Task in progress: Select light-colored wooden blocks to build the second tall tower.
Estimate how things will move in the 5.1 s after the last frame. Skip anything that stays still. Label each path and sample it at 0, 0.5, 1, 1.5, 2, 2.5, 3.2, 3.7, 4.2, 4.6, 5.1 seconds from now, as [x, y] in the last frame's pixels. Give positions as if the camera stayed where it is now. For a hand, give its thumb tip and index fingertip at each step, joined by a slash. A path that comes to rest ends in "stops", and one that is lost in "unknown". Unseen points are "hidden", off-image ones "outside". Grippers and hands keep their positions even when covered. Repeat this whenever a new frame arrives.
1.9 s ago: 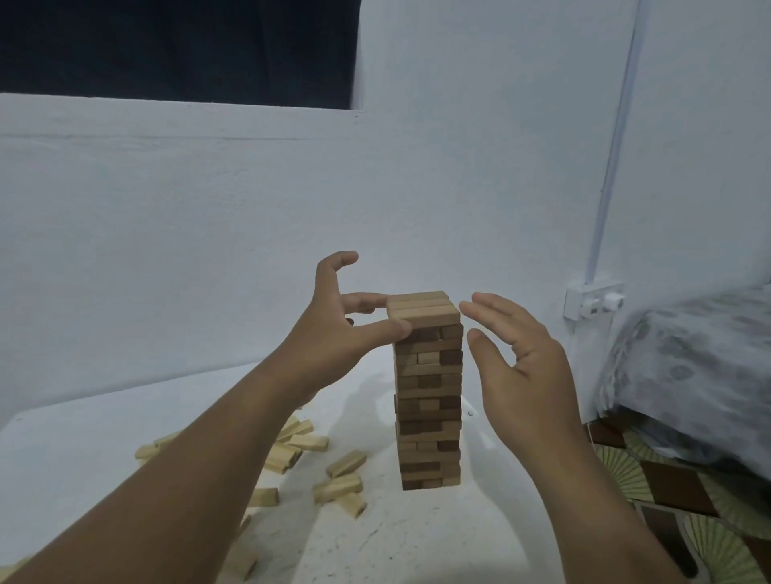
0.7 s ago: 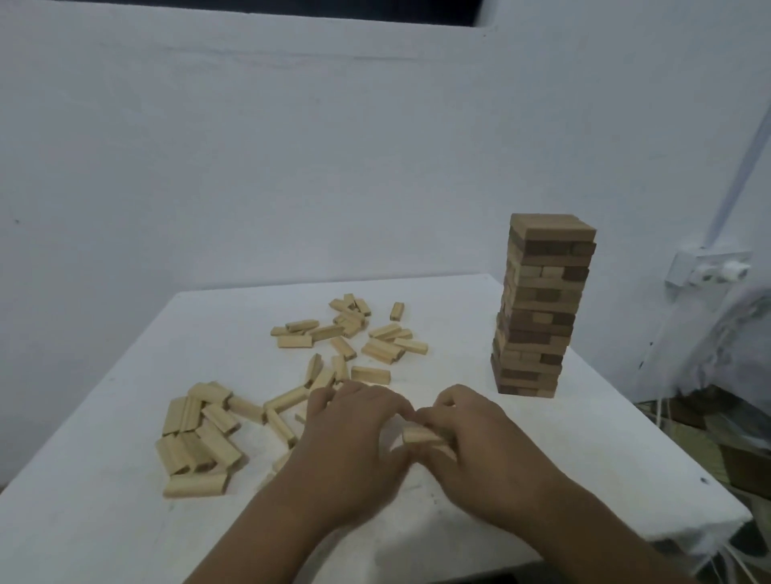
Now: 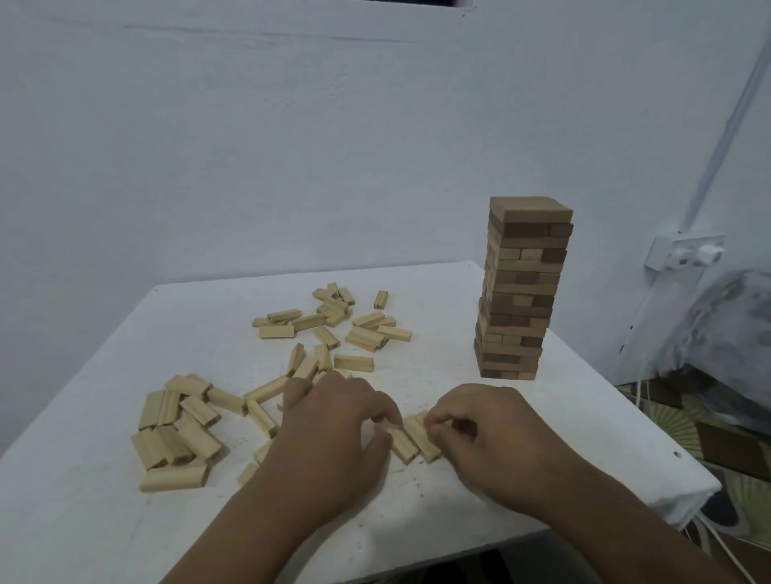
pile of light wooden blocks: [298, 361] [298, 361] [298, 361] [298, 361] [295, 377] [223, 417] [230, 429] [221, 428] stops
set of three light wooden blocks: hidden hidden hidden hidden hidden hidden hidden hidden [303, 513] [337, 507] [353, 506]
left hand: [389, 424]/[399, 417] [422, 449]/[422, 441] [394, 420]/[393, 412] [289, 287]/[297, 273] [307, 306]/[319, 305] [196, 331]/[231, 344] [212, 336]/[234, 345] [182, 365]/[204, 351] [256, 521]/[274, 501] [300, 520]/[324, 517] [322, 512]/[342, 513]
right hand: [427, 425]/[415, 425] [418, 454]/[413, 447] [414, 434]/[409, 427] [343, 306]/[357, 292] [321, 291]/[333, 323] [278, 332]/[288, 364] [269, 340]/[269, 335] [289, 405]/[268, 403] [315, 522]/[312, 495] [347, 516]/[344, 516] [374, 495]/[368, 495]

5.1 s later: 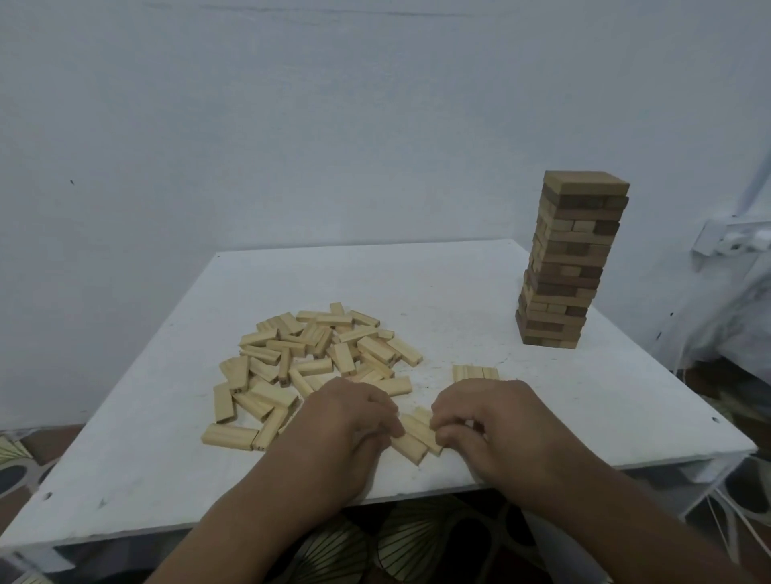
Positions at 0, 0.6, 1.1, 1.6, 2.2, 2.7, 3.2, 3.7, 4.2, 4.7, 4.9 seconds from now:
set of three light wooden blocks: [416, 435] [416, 436] [481, 378] [494, 373] [494, 375] stops
set of three light wooden blocks: hidden hidden hidden hidden hidden hidden hidden [363, 385] [397, 407] [406, 417] [411, 422]
left hand: [387, 440]/[404, 442] [392, 453]/[409, 436] [468, 405]/[464, 367] [470, 389]/[471, 348] [470, 388]/[449, 334] [467, 391]/[456, 349] [440, 366]/[443, 341] [338, 378]/[353, 372] [384, 420]/[376, 411] [404, 444]/[389, 403] [417, 450]/[416, 403]
right hand: [432, 429]/[426, 430] [410, 464]/[419, 451] [481, 407]/[494, 390] [489, 397]/[497, 373] [497, 393]/[505, 346] [495, 395]/[495, 355] [500, 374]/[502, 335] [388, 386]/[359, 361] [398, 420]/[388, 403] [423, 401]/[398, 393] [423, 399]/[401, 387]

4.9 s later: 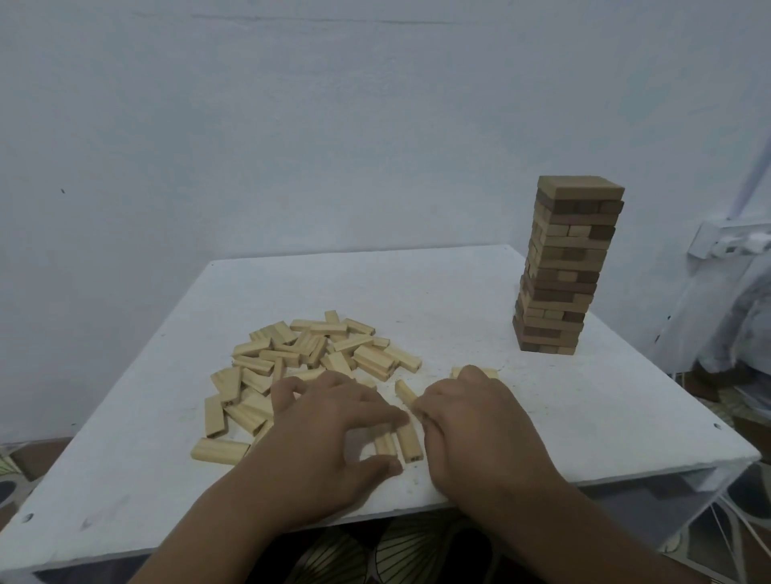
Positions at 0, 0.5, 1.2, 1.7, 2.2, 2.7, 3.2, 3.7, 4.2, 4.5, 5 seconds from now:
set of three light wooden blocks: [406, 434] [404, 434] [406, 430] [483, 371] [490, 376] [480, 382] stops
set of three light wooden blocks: hidden hidden hidden hidden hidden hidden [362, 380] [370, 410] [403, 437] [408, 435] [411, 435]
left hand: [412, 464]/[412, 414] [412, 462]/[400, 423] [414, 466]/[408, 433] [478, 390]/[476, 337] [487, 391]/[477, 299] [381, 347]/[395, 328] [341, 384]/[362, 381] [341, 420]/[372, 418] [375, 443]/[411, 444] [397, 453]/[402, 436] [406, 458]/[406, 421]
right hand: [418, 410]/[396, 397] [426, 430]/[422, 422] [406, 438]/[404, 440] [502, 397]/[498, 385] [504, 400]/[504, 382] [466, 369]/[455, 356] [404, 387]/[386, 388] [394, 467]/[396, 461] [396, 443]/[406, 445] [409, 443]/[421, 448] [426, 438]/[418, 442]

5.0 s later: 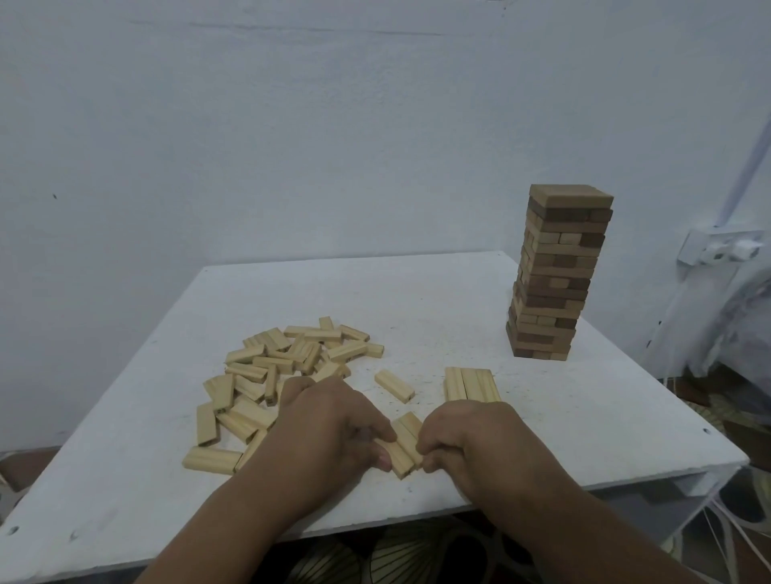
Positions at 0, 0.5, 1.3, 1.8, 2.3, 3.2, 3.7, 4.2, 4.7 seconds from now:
set of three light wooden blocks: [405, 442] [407, 444] [479, 372] [480, 376] [471, 382] stops
set of three light wooden blocks: hidden hidden hidden hidden [335, 401] [360, 439] [371, 436] [381, 439] [382, 437]
left hand: [400, 465]/[400, 428] [390, 467]/[398, 439] [465, 389]/[448, 336] [471, 391]/[449, 322] [318, 388]/[353, 383] [333, 442]/[360, 440] [359, 451]/[368, 441] [376, 451]/[377, 430] [370, 443]/[375, 429]
right hand: [421, 444]/[413, 449] [409, 474]/[423, 453] [485, 403]/[499, 376] [481, 405]/[495, 375] [389, 408]/[364, 377] [369, 431]/[386, 448] [372, 446]/[378, 444] [388, 452]/[378, 443] [389, 455]/[381, 449]

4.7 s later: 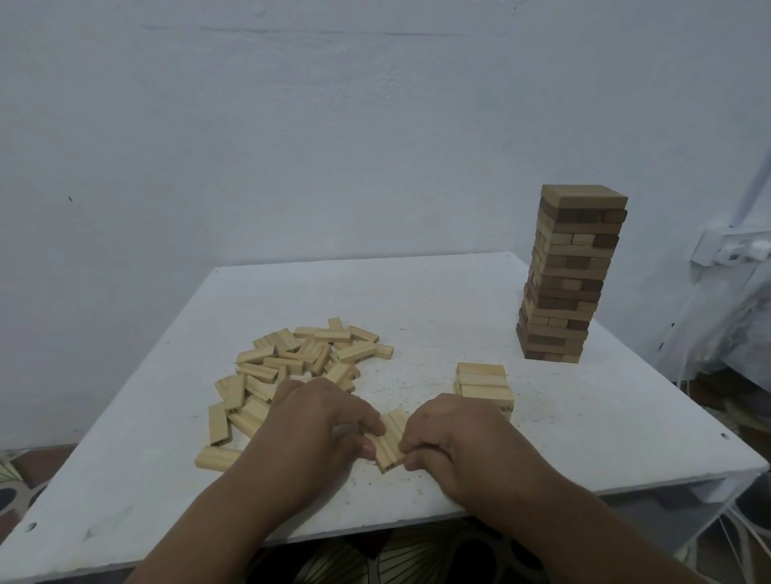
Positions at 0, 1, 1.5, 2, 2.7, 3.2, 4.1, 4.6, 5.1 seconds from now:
set of three light wooden blocks: [393, 438] [489, 370] [488, 376] stops
set of three light wooden blocks: hidden hidden hidden hidden hidden [280, 437] [384, 441] [391, 441] [391, 441]
left hand: [380, 444]/[386, 431] [430, 382]/[447, 359] [431, 398]/[462, 369] [434, 394]/[459, 373] [405, 378]/[430, 359] [259, 410]/[287, 396] [368, 436]/[380, 425] [375, 428]/[374, 422] [379, 435]/[386, 418]
right hand: [400, 457]/[392, 451] [467, 394]/[506, 373] [452, 389]/[499, 370] [453, 400]/[497, 374] [452, 394]/[492, 366] [323, 409]/[309, 359] [388, 452]/[384, 443] stops

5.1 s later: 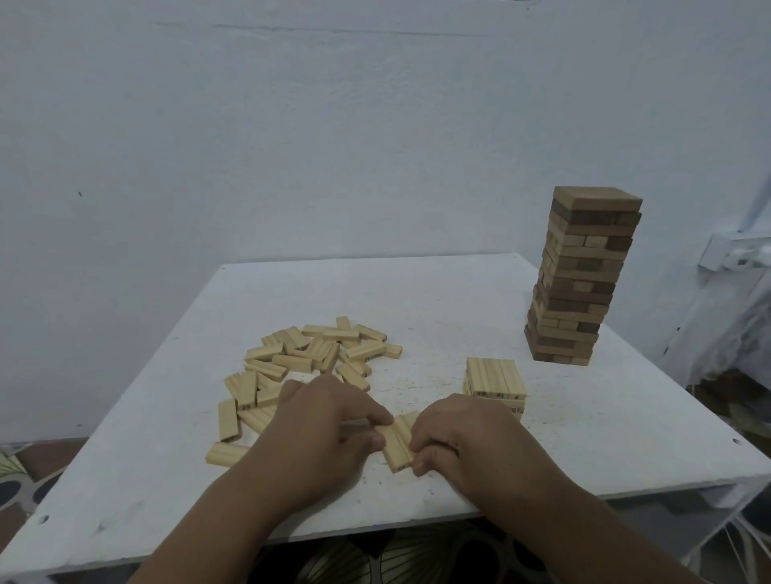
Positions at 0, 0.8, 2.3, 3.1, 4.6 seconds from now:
set of three light wooden blocks: [401, 441] [431, 399] [495, 369] stops
set of three light wooden blocks: hidden hidden [270, 446] [256, 449] [397, 432]
left hand: [391, 434]/[397, 417] [415, 420]/[417, 395] [459, 384]/[451, 329] [240, 467]/[251, 450] [401, 462]/[394, 425]
right hand: [401, 449]/[397, 442] [448, 435]/[457, 410] [490, 388]/[498, 347] [301, 452]/[280, 413] [396, 456]/[384, 410]

